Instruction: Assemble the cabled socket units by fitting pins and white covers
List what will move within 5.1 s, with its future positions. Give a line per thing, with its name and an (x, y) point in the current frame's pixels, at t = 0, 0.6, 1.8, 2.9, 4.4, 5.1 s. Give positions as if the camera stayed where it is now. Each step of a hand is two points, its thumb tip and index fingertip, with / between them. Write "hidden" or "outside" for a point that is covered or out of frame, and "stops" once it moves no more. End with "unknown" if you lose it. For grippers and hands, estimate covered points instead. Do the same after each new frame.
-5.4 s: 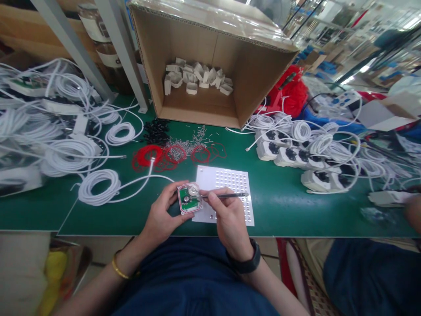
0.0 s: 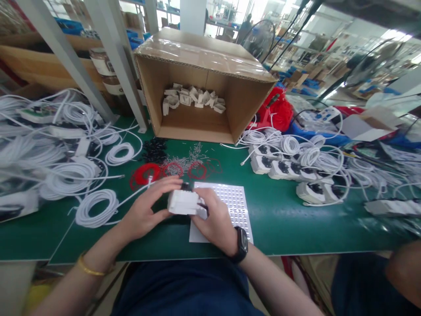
black tweezers: (202, 205) (213, 154) (212, 176) (204, 182) (213, 174) (205, 183)
left hand: (174, 206)/(182, 189) (176, 152)/(178, 155) (160, 201)/(161, 193) (175, 189)/(181, 190) (184, 189)/(183, 186) (166, 200)/(163, 196)
right hand: (193, 208)/(191, 193) (210, 161)/(207, 161) (203, 182)/(202, 181) (199, 183)/(197, 186) (205, 178)/(204, 178) (200, 187)/(197, 186)

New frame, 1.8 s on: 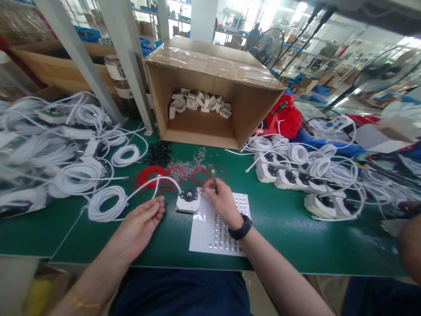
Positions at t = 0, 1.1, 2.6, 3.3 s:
black tweezers: (215, 183) (207, 189) (216, 183) (207, 189)
left hand: (162, 206)/(162, 198) (177, 195)/(183, 195) (186, 197)/(185, 193) (167, 206)/(165, 201)

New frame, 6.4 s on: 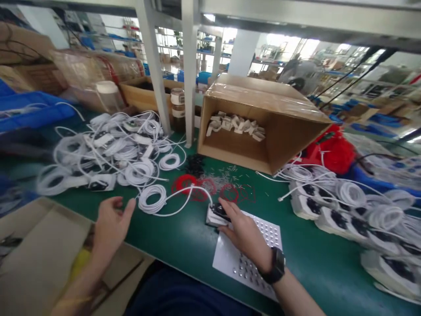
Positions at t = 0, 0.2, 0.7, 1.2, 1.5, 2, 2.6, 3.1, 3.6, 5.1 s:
white socket unit with coiled cable: (218, 215) (218, 214) (224, 233) (321, 272) (359, 267) (353, 259) stops
black tweezers: hidden hidden (237, 241) (275, 250) (298, 255) (337, 264) (265, 176) (302, 145) (277, 111) (278, 129)
white plastic cover: (216, 222) (216, 222) (222, 242) (323, 279) (361, 273) hidden hidden hidden hidden hidden
left hand: (135, 199)/(123, 197) (146, 194)/(139, 198) unknown
right hand: (224, 227)/(218, 200) (223, 225)/(218, 202) (227, 247)/(225, 221) (330, 289)/(348, 272) (367, 274)/(392, 271) (332, 262)/(320, 246) (262, 176)/(258, 170) (285, 138)/(275, 143) (264, 98)/(266, 106) (263, 111)/(263, 122)

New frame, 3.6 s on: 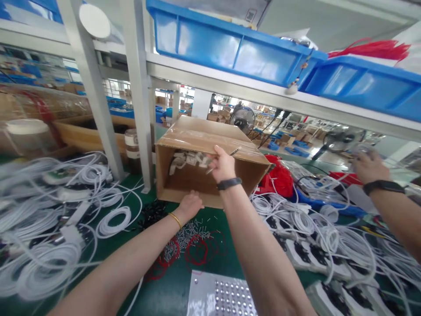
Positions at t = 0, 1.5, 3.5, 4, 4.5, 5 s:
black tweezers: (227, 158) (230, 179) hidden hidden outside outside
cardboard box of white covers: (207, 164) (209, 169) (215, 187) stops
left hand: (203, 208)/(202, 200) (203, 213)/(200, 204) outside/(7, 199) outside (39, 300)/outside outside
right hand: (215, 147)/(217, 154) (214, 161)/(216, 171) unknown

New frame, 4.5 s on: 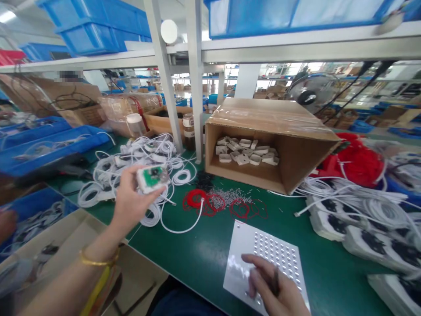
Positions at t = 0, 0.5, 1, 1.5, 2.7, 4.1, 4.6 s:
black tweezers: (276, 281) (235, 244) (233, 238) (243, 244) (263, 205) (267, 221) (222, 226)
white socket unit with coiled cable: (152, 178) (216, 244) (217, 251) (219, 250) (220, 247) (218, 234) (214, 237)
left hand: (165, 187)/(146, 167) (216, 262)/(205, 233) (216, 265)/(215, 233) (216, 262)/(220, 239) (221, 259)/(222, 230) (220, 248)/(216, 221) (218, 248)/(216, 224)
right hand: (250, 265)/(241, 259) (218, 253)/(218, 227) (225, 240)/(223, 241) (229, 238)/(229, 240) (265, 213)/(264, 214) (258, 220)/(258, 224) (220, 229)/(219, 232)

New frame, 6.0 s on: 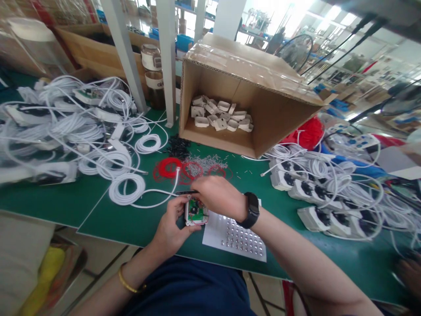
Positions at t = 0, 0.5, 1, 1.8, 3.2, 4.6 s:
black tweezers: (189, 193) (188, 189) (198, 186) (210, 213) hidden (195, 217)
left hand: (199, 226)/(186, 202) (199, 226)/(187, 200) (197, 225)/(192, 200) (189, 209)/(191, 198) (191, 223)/(191, 194) (198, 226)/(195, 203)
right hand: (197, 195)/(198, 196) (193, 194)/(196, 196) (200, 194)/(201, 196) (201, 216)/(196, 211) (202, 144)/(197, 143) (208, 218)/(198, 214)

